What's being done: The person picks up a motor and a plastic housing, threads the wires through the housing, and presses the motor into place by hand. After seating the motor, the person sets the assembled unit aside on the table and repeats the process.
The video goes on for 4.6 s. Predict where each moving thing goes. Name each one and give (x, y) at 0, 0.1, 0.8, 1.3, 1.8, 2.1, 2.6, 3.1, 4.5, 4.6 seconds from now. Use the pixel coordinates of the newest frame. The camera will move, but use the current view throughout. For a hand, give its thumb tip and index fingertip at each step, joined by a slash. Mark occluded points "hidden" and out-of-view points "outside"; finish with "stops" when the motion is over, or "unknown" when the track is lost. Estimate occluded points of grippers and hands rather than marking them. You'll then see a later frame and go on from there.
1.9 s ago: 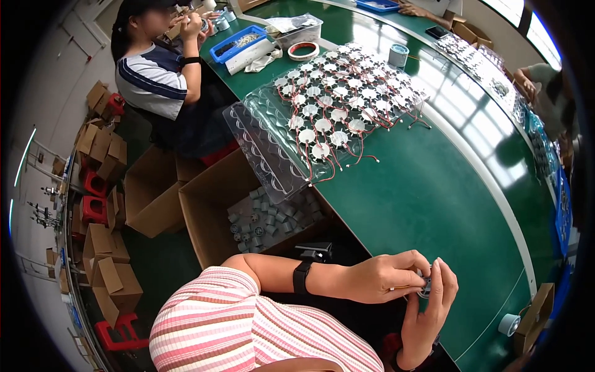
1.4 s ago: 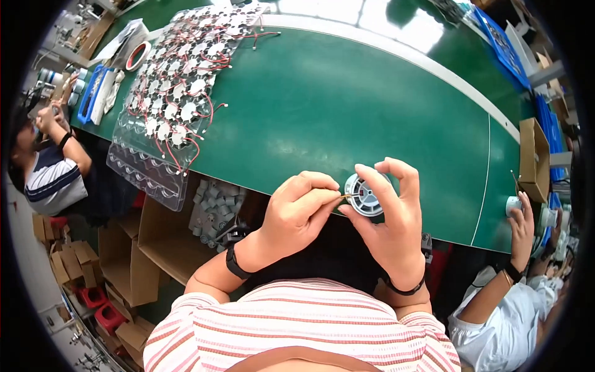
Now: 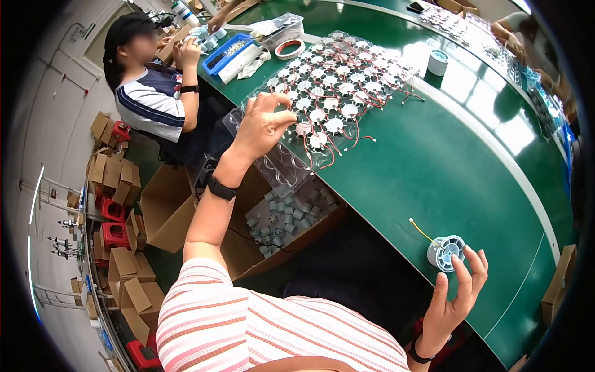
light blue plastic housing: (446, 253) (445, 254) (445, 254) (445, 254) (353, 184) (354, 195) (349, 192) (394, 165) (542, 256) (542, 256)
light blue plastic housing: (438, 62) (438, 62) (438, 62) (438, 62) (438, 62) (438, 62) (438, 62) (438, 62) (325, 223) (331, 210)
round motor with red and black wires: (292, 117) (293, 112) (343, 186) (365, 190) (355, 191) (357, 198) (351, 194) (400, 168) (547, 257) (547, 257)
left hand: (289, 122)/(294, 118) (292, 115)/(295, 110) (316, 165)/(321, 161) (332, 184)/(337, 175) (324, 186)/(328, 182) (328, 197)/(327, 191) (322, 195)/(323, 188) (311, 208)/(307, 196) (291, 227)/(291, 220) (293, 213)/(293, 205)
right hand: (443, 273)/(452, 259) (443, 276)/(451, 264) (375, 253)/(383, 242) (356, 210)/(369, 183) (363, 206)/(359, 186) (364, 213)/(364, 191) (353, 224)/(354, 194) (386, 185)/(399, 159) (334, 236)/(306, 226) (338, 236)/(308, 232)

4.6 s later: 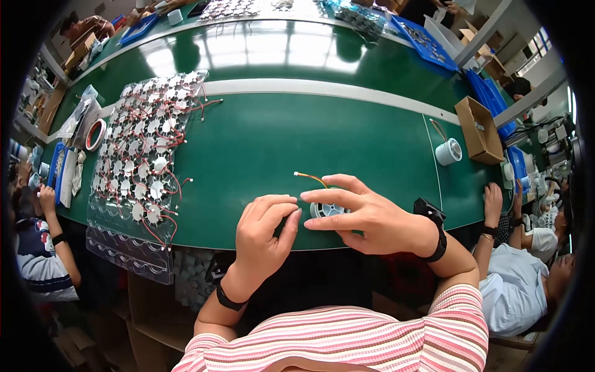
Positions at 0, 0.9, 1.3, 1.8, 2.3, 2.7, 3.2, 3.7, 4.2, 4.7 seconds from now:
light blue plastic housing: (328, 210) (384, 217) (432, 244) (436, 248) (438, 249) (448, 239) (457, 244) (450, 242) stops
round motor with red and black wires: (138, 211) (138, 211) (138, 211) (278, 127) (290, 148) (394, 247) (411, 257) (411, 254) (410, 241) (409, 253)
left hand: (292, 213)/(292, 205) (364, 199)/(371, 191) (361, 229)/(366, 221) (278, 136)/(282, 127) (268, 136)/(272, 135) (380, 239)/(384, 236) (398, 256)/(404, 251) (400, 253)/(405, 251) (393, 233)/(402, 230) (397, 249)/(404, 247)
right hand: (337, 236)/(307, 232) (373, 221)/(378, 197) (422, 245)/(433, 228) (430, 247)/(440, 232) (425, 249)/(444, 225) (399, 267)/(412, 260) (408, 265)/(418, 263) (409, 260)/(416, 261) stops

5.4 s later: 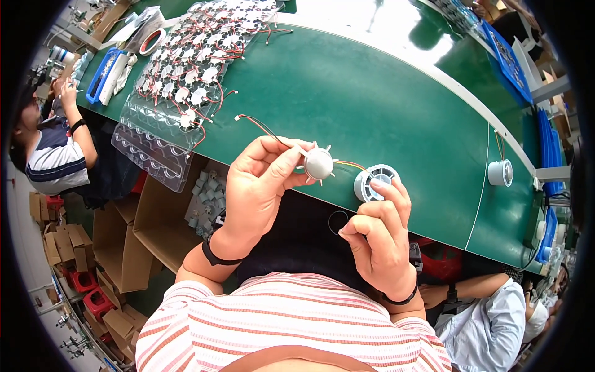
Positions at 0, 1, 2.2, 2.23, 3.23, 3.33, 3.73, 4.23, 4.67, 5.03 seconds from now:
light blue plastic housing: (376, 184) (371, 190) (380, 173) (380, 173) (377, 179) (377, 179) (375, 182) (469, 158) (487, 164) (487, 164)
light blue plastic housing: outside outside outside outside outside outside outside outside outside (447, 48)
round motor with red and black wires: (318, 163) (323, 171) (380, 205) (380, 203) (378, 180) (378, 181) (376, 187) (478, 160) hidden hidden
left hand: (288, 151)/(295, 145) (299, 153)/(304, 151) (342, 185)/(350, 187) (345, 184)/(353, 184) (355, 179)/(354, 169) (357, 182)/(355, 172) (349, 182)/(350, 171) (333, 164)/(337, 145) (337, 168)/(340, 160) (341, 171)/(341, 169)
right hand: (341, 229)/(348, 228) (349, 210)/(356, 176) (370, 221)/(381, 198) (372, 218)/(382, 194) (377, 204)/(381, 182) (377, 204)/(380, 183) (364, 209)/(371, 183) (461, 175)/(478, 153) (468, 91)/(481, 80) (442, 64)/(447, 49)

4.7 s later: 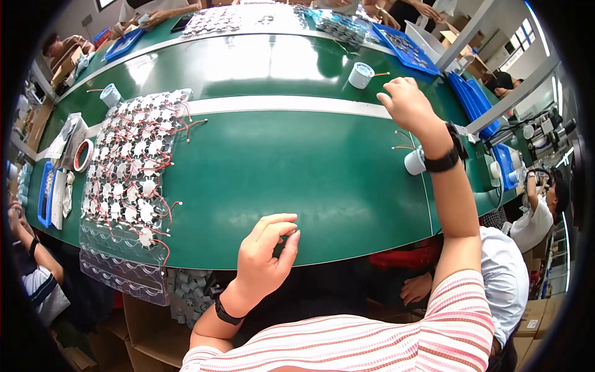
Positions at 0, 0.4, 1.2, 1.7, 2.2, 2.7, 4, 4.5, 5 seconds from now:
light blue plastic housing: (361, 75) (353, 86) (312, 239) (325, 231) (322, 237) stops
round motor with red and black wires: (146, 236) (146, 236) (146, 236) (146, 236) (146, 236) (151, 236) (326, 234) (321, 235) (319, 234)
left hand: (295, 232)/(294, 225) (299, 233)/(298, 232) (313, 245)/(320, 233) (298, 248)/(302, 241) (244, 284)/(237, 274) (158, 240)/(158, 235) (299, 237)/(298, 230) (300, 241)/(296, 237) (302, 240)/(296, 238)
right hand: (382, 105)/(390, 88) (350, 91)/(351, 74) (314, 250)/(293, 212) (315, 247)/(311, 204) (328, 254)/(321, 218) (326, 253)/(334, 205) (331, 246)/(327, 228) (329, 248)/(323, 232) (327, 252)/(318, 231)

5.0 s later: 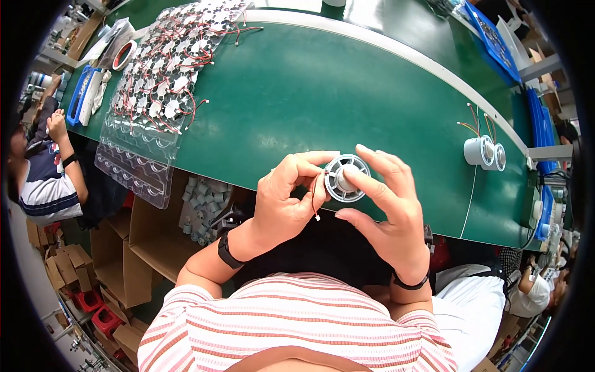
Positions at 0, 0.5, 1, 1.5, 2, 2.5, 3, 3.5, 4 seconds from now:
light blue plastic housing: (347, 178) (413, 155) (443, 145) (467, 138) stops
light blue plastic housing: (335, 2) (335, 2) (335, 2) (361, 22) (328, 177) (332, 188) (330, 195) (330, 205) (332, 202)
round motor with red and black wires: (348, 178) (421, 155) (451, 145) (476, 136) stops
left hand: (327, 179)/(321, 174) (313, 173)/(304, 141) (309, 158)/(305, 139) (304, 154)/(301, 146) (305, 182)/(305, 159) (331, 176)/(332, 163) (306, 151)/(299, 156) (170, 139)/(168, 131) (161, 113)/(161, 108)
right hand: (349, 203)/(348, 174) (407, 173)/(417, 143) (403, 58)/(416, 29) (350, 35)/(356, 6) (327, 202)/(315, 147) (314, 198)/(347, 132) (320, 207)/(317, 159) (328, 203)/(317, 181) (330, 204)/(318, 181)

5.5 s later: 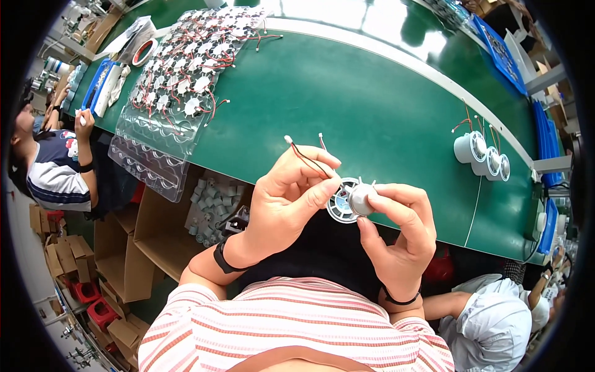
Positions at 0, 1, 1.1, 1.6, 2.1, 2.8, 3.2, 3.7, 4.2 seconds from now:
light blue plastic housing: (345, 200) (351, 197) (352, 197) (352, 197) (349, 204) (362, 209) (354, 181) (448, 138) hidden
round motor with red and black wires: (363, 198) (353, 197) (354, 197) (353, 197) (350, 206) (360, 222) (360, 180) (455, 138) hidden
left hand: (329, 181)/(334, 174) (328, 188)/(324, 183) (330, 192)/(330, 177) (344, 221)/(353, 172) (341, 221)/(349, 177) (354, 229)/(357, 194) (344, 202)/(357, 156) (322, 174)/(326, 134) (333, 186)/(341, 164)
right hand: (357, 221)/(368, 200) (361, 212)/(358, 194) (361, 212)/(358, 195) (355, 216)/(358, 197) (339, 235)/(348, 200) (348, 230)/(372, 169) (355, 200)/(351, 168) (433, 151)/(446, 122) (443, 112)/(462, 83)

